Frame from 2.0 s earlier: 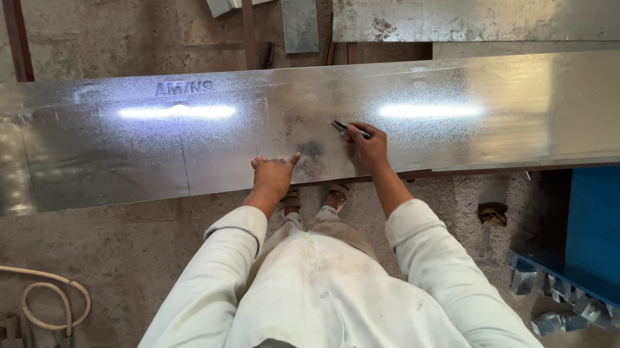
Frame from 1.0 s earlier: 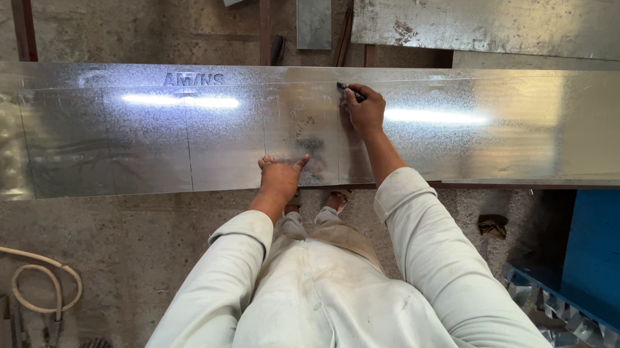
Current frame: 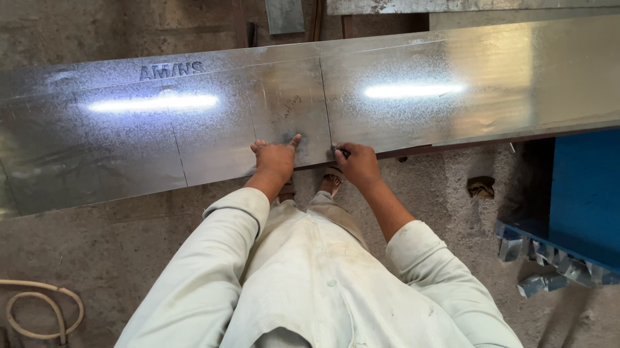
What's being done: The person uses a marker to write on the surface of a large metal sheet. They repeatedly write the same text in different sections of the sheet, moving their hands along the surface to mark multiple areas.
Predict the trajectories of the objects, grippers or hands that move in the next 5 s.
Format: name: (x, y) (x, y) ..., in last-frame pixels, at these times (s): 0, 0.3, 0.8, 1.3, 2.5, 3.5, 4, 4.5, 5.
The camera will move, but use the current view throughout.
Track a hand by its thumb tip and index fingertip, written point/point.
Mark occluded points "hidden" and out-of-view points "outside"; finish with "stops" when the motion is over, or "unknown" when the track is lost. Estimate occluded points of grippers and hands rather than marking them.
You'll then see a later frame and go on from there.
black marker pen: (341, 151) (341, 161) (370, 155) (368, 143) (367, 122) stops
small rectangular metal template plate: (289, 114) (286, 115) (284, 119) (291, 123) (328, 105) stops
left hand: (283, 155)/(299, 137) (283, 154)/(297, 136) (285, 163)/(292, 146) (292, 175)/(301, 162) (299, 162)/(296, 129) stops
right hand: (337, 152)/(339, 145) (336, 162)/(339, 156) (364, 157)/(361, 154) (358, 158)/(360, 146) (354, 160)/(360, 133) stops

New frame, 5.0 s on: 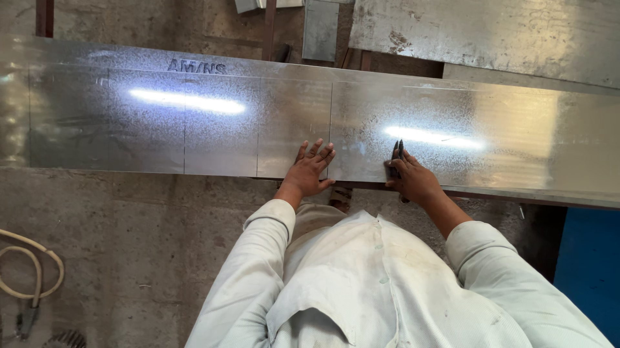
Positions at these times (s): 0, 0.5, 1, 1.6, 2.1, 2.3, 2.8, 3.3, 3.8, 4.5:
black marker pen: (400, 153) (401, 149) (390, 143) (388, 102) (384, 92) (383, 90) (381, 119) (378, 176) (394, 112) (379, 106)
small rectangular metal template plate: (366, 133) (366, 129) (350, 131) (337, 130) stops
left hand: (334, 182)/(333, 151) (336, 180)/(334, 146) (335, 166)/(353, 145) (321, 172)/(338, 148) stops
right hand: (386, 185)/(392, 163) (387, 180)/(391, 159) (380, 165)/(384, 156) (385, 105)/(388, 98) (383, 92)/(382, 88) (383, 90)/(382, 87) (382, 122)/(382, 121) (379, 181)/(381, 180) (394, 114)/(394, 111) (379, 109)/(381, 106)

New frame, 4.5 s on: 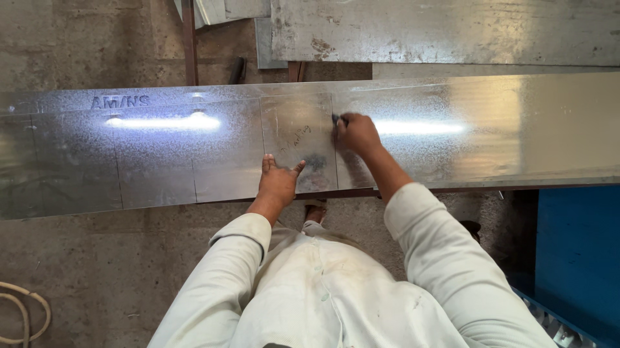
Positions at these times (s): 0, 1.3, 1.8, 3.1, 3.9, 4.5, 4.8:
black marker pen: (339, 119) (381, 178) (379, 166) (389, 159) stops
small rectangular metal template plate: (299, 143) (343, 151) (346, 144) (349, 134) stops
left hand: (287, 187)/(303, 162) (334, 198)/(350, 190) (322, 198)/(328, 171) (320, 188)/(320, 170) (322, 188)/(324, 169) (322, 188)/(323, 168) (327, 192)/(331, 159)
right hand: (339, 122)/(342, 118) (366, 207)/(370, 185) (362, 197)/(370, 175) (378, 185)/(380, 167) (381, 180)/(381, 169) stops

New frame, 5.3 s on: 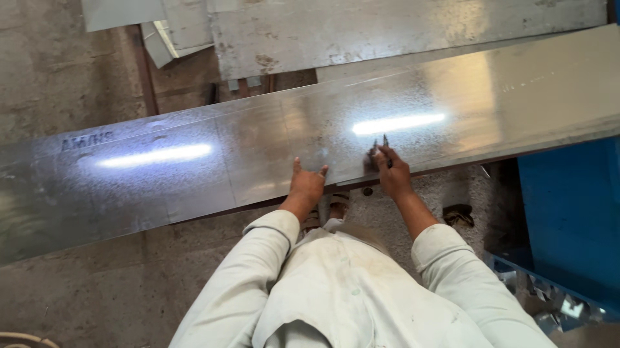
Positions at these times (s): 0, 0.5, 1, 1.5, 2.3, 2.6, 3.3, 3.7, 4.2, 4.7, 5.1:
black marker pen: (387, 149) (381, 122) (354, 98) (349, 96) (355, 165) (358, 180) (378, 171) (406, 161) (403, 146) (383, 159) (383, 163)
small rectangular metal template plate: (324, 137) (317, 140) (313, 143) (311, 144) (305, 142) (302, 142) (322, 149) (366, 140) (357, 131) (343, 138) (343, 141)
left hand: (313, 180)/(326, 166) (307, 181)/(321, 168) (304, 184)/(313, 172) (301, 183)/(313, 172) (294, 182)/(307, 169) (294, 181)/(307, 169) (309, 203)/(317, 192) (358, 189)/(371, 177) (343, 182)/(340, 149) (324, 190)/(322, 159) (325, 194)/(322, 163)
right hand: (375, 155)/(377, 146) (379, 120)/(376, 117) (351, 96)/(348, 94) (344, 92)/(344, 92) (348, 163)/(351, 164) (350, 181)/(353, 178) (370, 181)/(370, 174) (397, 177)/(399, 166) (388, 170)/(393, 152) (375, 181)/(377, 165) (375, 181)/(377, 169)

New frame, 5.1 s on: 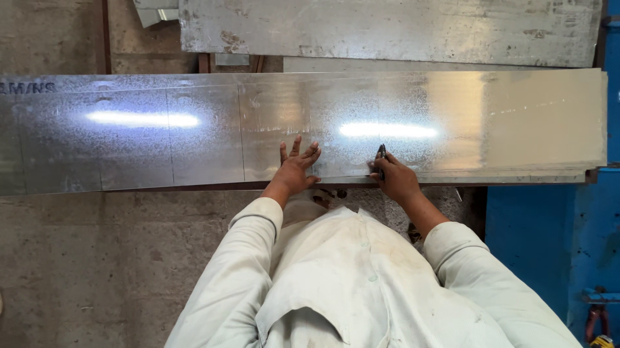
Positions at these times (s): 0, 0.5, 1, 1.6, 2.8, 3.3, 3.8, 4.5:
black marker pen: (383, 159) (392, 156) (397, 159) (394, 161) (418, 120) (406, 94) (402, 89) (404, 176)
small rectangular metal template plate: (346, 130) (354, 127) (361, 129) (359, 130) (355, 133) (360, 132) (358, 133) (354, 123)
left hand: (318, 181)/(320, 149) (328, 180)/(331, 149) (332, 181)/(338, 150) (331, 182)/(338, 152) (330, 179)/(334, 149) (333, 182)/(338, 151) (334, 182)/(339, 151) (328, 176)/(332, 146)
right hand: (372, 175)/(376, 163) (383, 173)/(386, 163) (385, 177)/(391, 166) (386, 176)/(389, 169) (418, 116)/(411, 115) (406, 89)/(401, 89) (403, 84)/(399, 88) (399, 175)/(400, 177)

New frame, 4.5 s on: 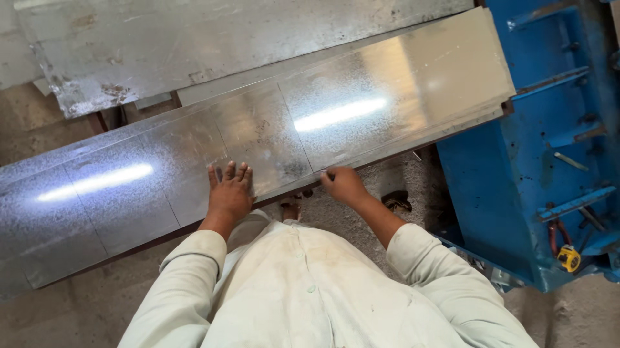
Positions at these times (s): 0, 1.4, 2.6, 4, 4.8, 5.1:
black marker pen: (327, 175) (360, 187) (307, 150) (321, 151) stops
small rectangular metal template plate: (263, 138) (294, 141) (268, 141) (282, 143) stops
left hand: (253, 198)/(248, 167) (287, 197)/(290, 171) (255, 199)/(249, 172) (267, 202)/(263, 177) stops
right hand: (321, 176)/(325, 177) (352, 189)/(351, 189) (302, 184)/(301, 157) (317, 182)/(318, 157) stops

